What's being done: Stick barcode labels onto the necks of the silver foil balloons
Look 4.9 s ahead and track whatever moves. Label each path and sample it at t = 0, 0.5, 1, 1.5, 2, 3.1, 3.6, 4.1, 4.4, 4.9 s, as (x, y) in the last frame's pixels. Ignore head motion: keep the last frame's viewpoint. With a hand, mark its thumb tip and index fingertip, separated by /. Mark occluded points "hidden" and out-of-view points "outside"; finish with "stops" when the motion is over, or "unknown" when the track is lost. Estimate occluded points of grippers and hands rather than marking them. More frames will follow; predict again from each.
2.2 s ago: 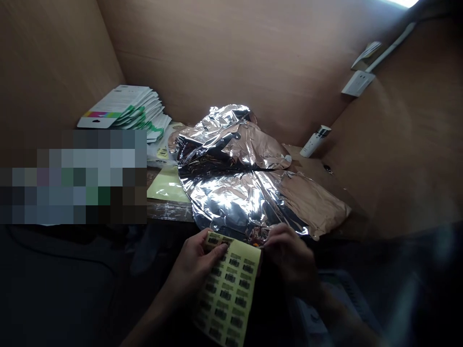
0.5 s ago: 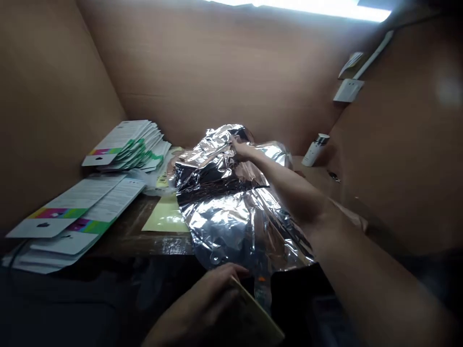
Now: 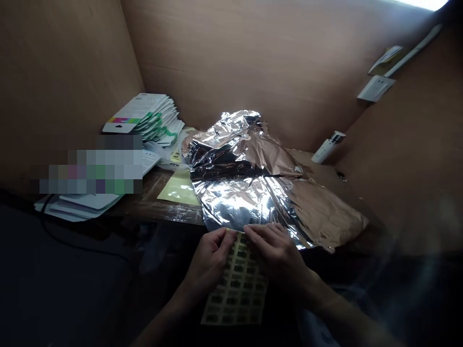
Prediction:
yellow barcode label sheet: (236, 282) (250, 296) (250, 295) (253, 276) (280, 288) (279, 292) (249, 285) (250, 305) (246, 328) (261, 314)
silver foil balloon: (264, 207) (264, 207) (264, 207) (261, 197) (259, 198) (259, 173) (254, 164) (247, 151) stops
small barcode label: hidden (267, 239) (265, 245) (269, 238) (273, 232) hidden hidden hidden hidden hidden
left hand: (239, 233)/(238, 249) (248, 274)/(243, 290) (245, 274)/(244, 287) (259, 267)/(260, 272) (271, 245)/(272, 264) (267, 264)/(260, 282) (239, 256)/(236, 278) (243, 247)/(246, 265) (243, 259)/(247, 278) (253, 270)/(263, 286)
right hand: (253, 248)/(242, 232) (274, 240)/(273, 245) (269, 242)/(280, 238) (281, 224)/(284, 231) (290, 233)/(282, 225) (278, 164)/(282, 164) unknown

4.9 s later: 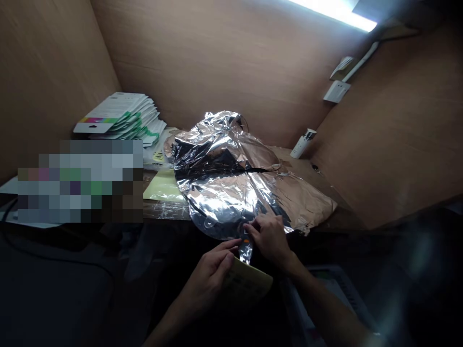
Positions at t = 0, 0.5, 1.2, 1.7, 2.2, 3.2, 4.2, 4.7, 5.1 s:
yellow barcode label sheet: (245, 287) (254, 290) (263, 259) (264, 256) (258, 264) (246, 279) (249, 280) (237, 295) (233, 288)
silver foil balloon: (246, 202) (246, 202) (244, 184) (245, 186) (243, 151) (234, 146) stops
small barcode label: (246, 227) (250, 230) (258, 223) (264, 217) hidden hidden hidden hidden hidden
small barcode label: hidden hidden hidden hidden hidden hidden hidden (258, 231) (242, 227)
left hand: (236, 252)/(246, 265) (238, 256)/(242, 277) (259, 223)/(264, 241) (256, 233)/(257, 253) (244, 248)/(247, 252) (240, 245)/(231, 227) (243, 239)/(236, 254) (236, 249)/(225, 267) (232, 245)/(223, 262)
right hand: (246, 224)/(253, 230) (258, 239)/(258, 226) (266, 215)/(272, 214) (275, 215)/(280, 222) (254, 119)/(255, 124) (259, 280)/(256, 236) (263, 252)/(254, 235) (258, 228)/(258, 231) (242, 229)/(246, 234)

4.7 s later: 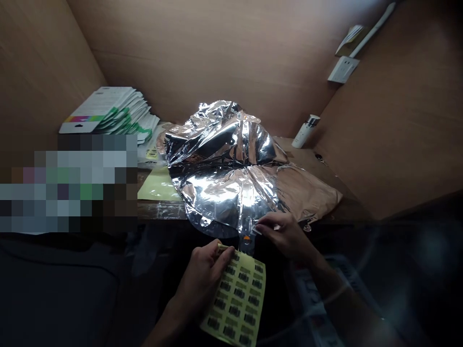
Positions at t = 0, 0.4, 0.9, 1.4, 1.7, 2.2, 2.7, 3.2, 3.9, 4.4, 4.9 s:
yellow barcode label sheet: (235, 297) (230, 290) (216, 282) (241, 275) (228, 264) (217, 257) (212, 277) (208, 281) (229, 266) hidden hidden
silver foil balloon: (250, 198) (250, 198) (250, 198) (240, 174) (230, 137) (220, 140) (220, 140) (220, 140) (220, 140) hidden hidden
silver foil balloon: hidden hidden hidden (241, 193) (241, 193) (241, 193) (241, 193) (241, 193) (238, 190) (236, 155) (236, 149)
small barcode label: (257, 229) (241, 224) (251, 227) hidden hidden hidden hidden hidden hidden hidden hidden
left hand: (233, 249)/(223, 267) (229, 245)/(220, 263) (218, 243)/(210, 259) (241, 257)/(240, 260) (229, 228)/(224, 240) (211, 220)/(205, 234) (210, 237)/(202, 254) (206, 239)/(197, 256) (236, 250)/(234, 252) (237, 249)/(233, 254) (233, 252)/(230, 253)
right hand: (257, 226)/(257, 229) (241, 226)/(245, 231) (258, 222)/(263, 219) (267, 177)/(271, 178) (234, 126)/(231, 113) (241, 231)/(230, 221) (248, 231)/(245, 233) (245, 228)/(252, 218) (250, 217)/(258, 221) (248, 144)/(250, 143) (261, 141)/(258, 135)

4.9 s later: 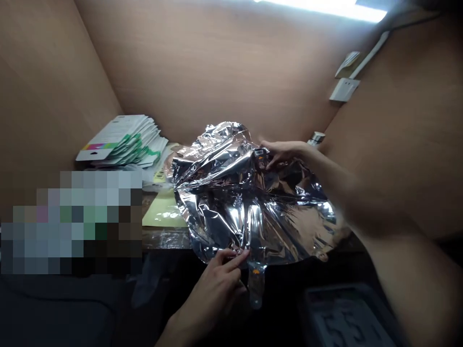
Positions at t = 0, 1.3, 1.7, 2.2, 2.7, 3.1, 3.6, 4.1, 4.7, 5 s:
yellow barcode label sheet: hidden (237, 336) (238, 329) (240, 336) (238, 340) (241, 325) (244, 305) (234, 326) (241, 346) outside
silver foil balloon: (242, 172) hidden (230, 170) (230, 170) (230, 170) (230, 170) hidden hidden hidden hidden
silver foil balloon: (250, 227) (250, 227) (250, 227) (250, 227) (250, 227) (245, 215) (237, 193) (230, 173) stops
left hand: (242, 289)/(238, 291) (230, 278)/(227, 299) (232, 277)/(228, 298) (234, 288)/(230, 311) (235, 301)/(236, 318) (244, 286)/(253, 288) (238, 270)/(239, 278) (228, 262)/(238, 271) (240, 285)/(252, 290) (240, 284)/(253, 300)

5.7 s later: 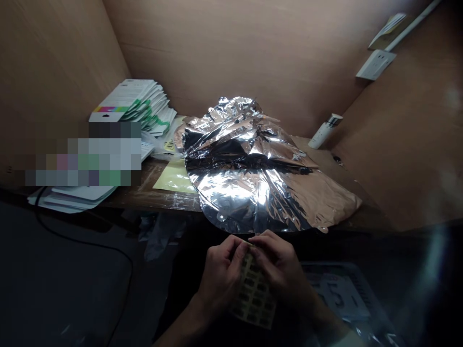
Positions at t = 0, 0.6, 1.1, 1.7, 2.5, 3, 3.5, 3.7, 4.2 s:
yellow barcode label sheet: (253, 289) (246, 282) (242, 289) (230, 281) (226, 250) (223, 233) (246, 254) (249, 268) (253, 278)
silver foil balloon: (260, 198) (260, 198) (260, 198) (256, 193) (256, 154) (257, 130) (257, 137) stops
small barcode label: hidden (245, 243) (258, 224) hidden hidden hidden hidden hidden hidden
left hand: (247, 244)/(249, 256) (239, 237)/(240, 255) (236, 242)/(242, 248) (232, 233)/(225, 249) (246, 233)/(251, 240) (206, 193)/(205, 208) (240, 241)/(231, 207) (241, 239)/(235, 232) (248, 237)/(240, 244)
right hand: (255, 250)/(249, 247) (259, 261)/(250, 250) (259, 222)/(267, 224) (267, 222)/(270, 219) unknown

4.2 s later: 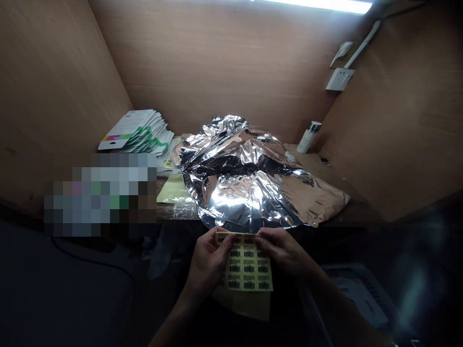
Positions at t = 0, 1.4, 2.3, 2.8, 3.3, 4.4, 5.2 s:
yellow barcode label sheet: (246, 272) (231, 275) hidden hidden (238, 258) (212, 267) (242, 251)
silver foil balloon: (253, 200) (253, 200) (252, 194) (246, 185) (233, 150) stops
left hand: (238, 235)/(233, 244) (237, 243)/(234, 251) (246, 243)/(243, 248) (242, 245)/(243, 246) (237, 233)/(234, 238) (212, 231)/(206, 243) (244, 242)/(241, 246)
right hand: (256, 241)/(254, 251) (262, 222)/(268, 222) (266, 218)/(275, 220) (270, 193)/(278, 196) (239, 134)/(240, 128) (255, 226)/(257, 231) (260, 215)/(267, 218)

